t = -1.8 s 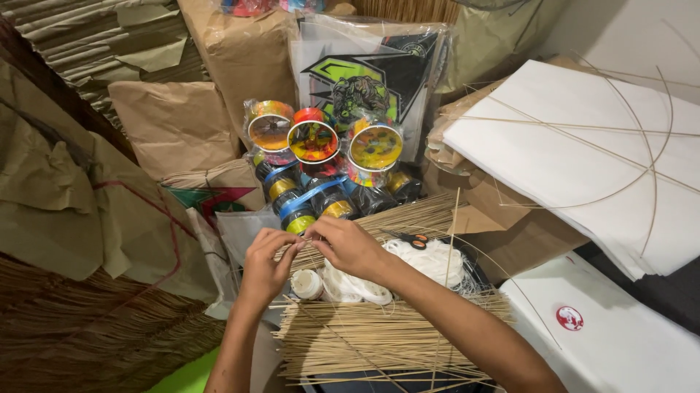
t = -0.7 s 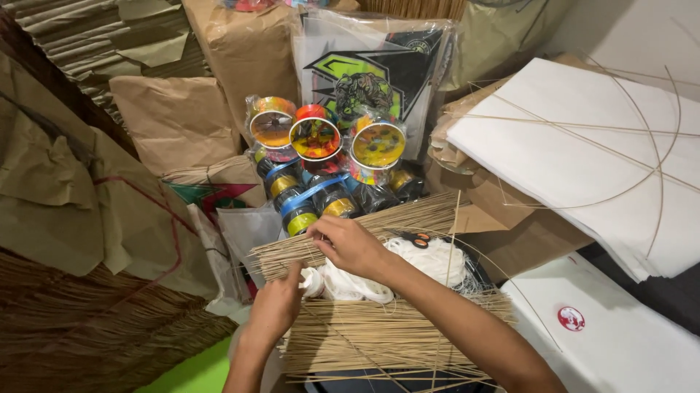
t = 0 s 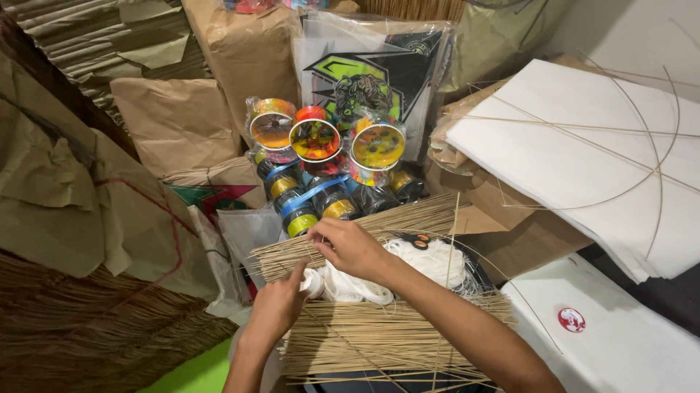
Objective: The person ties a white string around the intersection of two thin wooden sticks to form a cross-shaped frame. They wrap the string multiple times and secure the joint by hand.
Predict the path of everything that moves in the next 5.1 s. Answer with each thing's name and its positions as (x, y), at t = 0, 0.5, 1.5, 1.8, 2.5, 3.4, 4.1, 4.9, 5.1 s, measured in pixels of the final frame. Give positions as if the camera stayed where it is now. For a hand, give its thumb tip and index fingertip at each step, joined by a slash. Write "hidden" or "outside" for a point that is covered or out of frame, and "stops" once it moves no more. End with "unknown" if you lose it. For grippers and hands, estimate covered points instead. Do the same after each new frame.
thin white string: (305, 254) (303, 247) (303, 242) (301, 239) (305, 236) (306, 241) (301, 240) (306, 242) (306, 237)
left hand: (302, 293)/(308, 260) (299, 262)/(280, 235) (281, 266)/(280, 239) (276, 268)/(270, 240) (272, 260)/(284, 233) (284, 272)/(284, 241) (299, 244)/(299, 239) (304, 246)/(305, 248) (304, 239)/(303, 241)

